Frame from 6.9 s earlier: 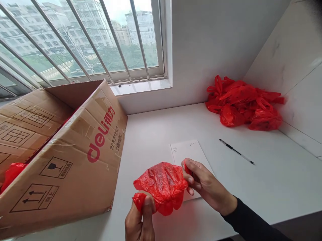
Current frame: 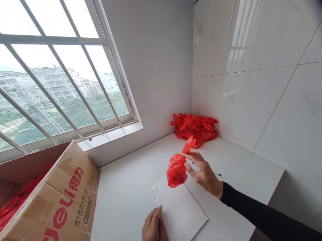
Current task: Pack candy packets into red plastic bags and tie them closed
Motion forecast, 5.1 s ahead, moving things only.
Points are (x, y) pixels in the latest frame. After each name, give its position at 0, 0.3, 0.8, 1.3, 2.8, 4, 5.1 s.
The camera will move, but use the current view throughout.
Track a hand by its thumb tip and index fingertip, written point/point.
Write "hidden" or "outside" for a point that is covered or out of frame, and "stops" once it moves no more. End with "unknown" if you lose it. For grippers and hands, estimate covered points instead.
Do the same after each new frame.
red plastic bag of candy: (178, 169) (157, 206) (157, 205) (162, 204) (158, 217) (157, 204) (148, 207)
left hand: (158, 219)/(161, 208) (148, 225)/(142, 209) (153, 219)/(150, 205) (150, 218)/(151, 212) (151, 213)/(152, 214) (138, 212)/(135, 205) (128, 223)/(126, 219)
right hand: (187, 163)/(181, 154) (164, 205)/(155, 196) (164, 202)/(156, 199) (173, 194)/(170, 193) (162, 205)/(156, 197) (174, 178)/(175, 176) (167, 196)/(160, 189)

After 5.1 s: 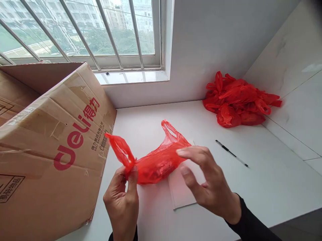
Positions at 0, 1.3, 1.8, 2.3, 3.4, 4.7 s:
red plastic bag of candy: (158, 163) (160, 171) (167, 190) (164, 194) (160, 194) (159, 199)
left hand: (136, 169)/(134, 162) (142, 179)/(139, 170) (147, 177)/(144, 174) (145, 175)/(142, 193) (142, 188)/(144, 183) (145, 193)/(144, 187)
right hand: (189, 165)/(183, 155) (182, 172)/(185, 181) (193, 240)/(189, 229) outside (171, 184)/(172, 190) (164, 182)/(166, 192)

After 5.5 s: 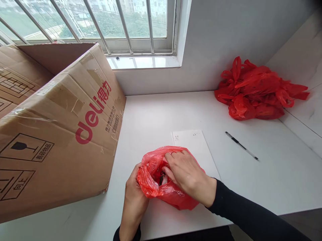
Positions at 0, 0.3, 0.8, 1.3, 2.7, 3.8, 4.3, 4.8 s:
red plastic bag of candy: (166, 179) (171, 180) (169, 180) (173, 179) (181, 183) (180, 186) (181, 188) (177, 191)
left hand: (158, 177)/(152, 163) (160, 175)/(154, 158) (157, 169)/(153, 161) (161, 170)/(155, 158) (163, 174)/(158, 158) (160, 170)/(159, 162) stops
right hand: (168, 166)/(168, 169) (170, 171)/(170, 171) (172, 170)/(169, 168) (183, 174)/(171, 168) (200, 179)/(197, 188) (197, 179)/(194, 192) (208, 193)/(208, 208) (200, 195)/(196, 203)

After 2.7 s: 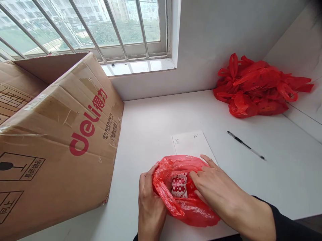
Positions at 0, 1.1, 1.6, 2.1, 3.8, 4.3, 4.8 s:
red plastic bag of candy: (184, 191) (183, 194) (183, 197) (181, 199) (174, 181) (181, 178) (196, 171)
right hand: (204, 185)/(201, 195) (201, 186)/(198, 200) (213, 201)/(214, 219) (205, 202)/(202, 212) (202, 193)/(202, 179) unknown

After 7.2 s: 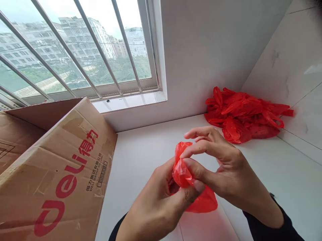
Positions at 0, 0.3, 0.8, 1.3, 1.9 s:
red plastic bag of candy: (196, 187) (182, 184) (181, 183) (179, 182) (176, 171)
left hand: (206, 189)/(199, 183) (173, 151)/(178, 174) (171, 165)/(178, 156) (165, 156)/(174, 142) (162, 149)/(162, 164)
right hand: (187, 158)/(184, 154) (188, 152)/(186, 154) (181, 144)/(168, 148) (181, 145)/(181, 153) (188, 132)/(189, 144)

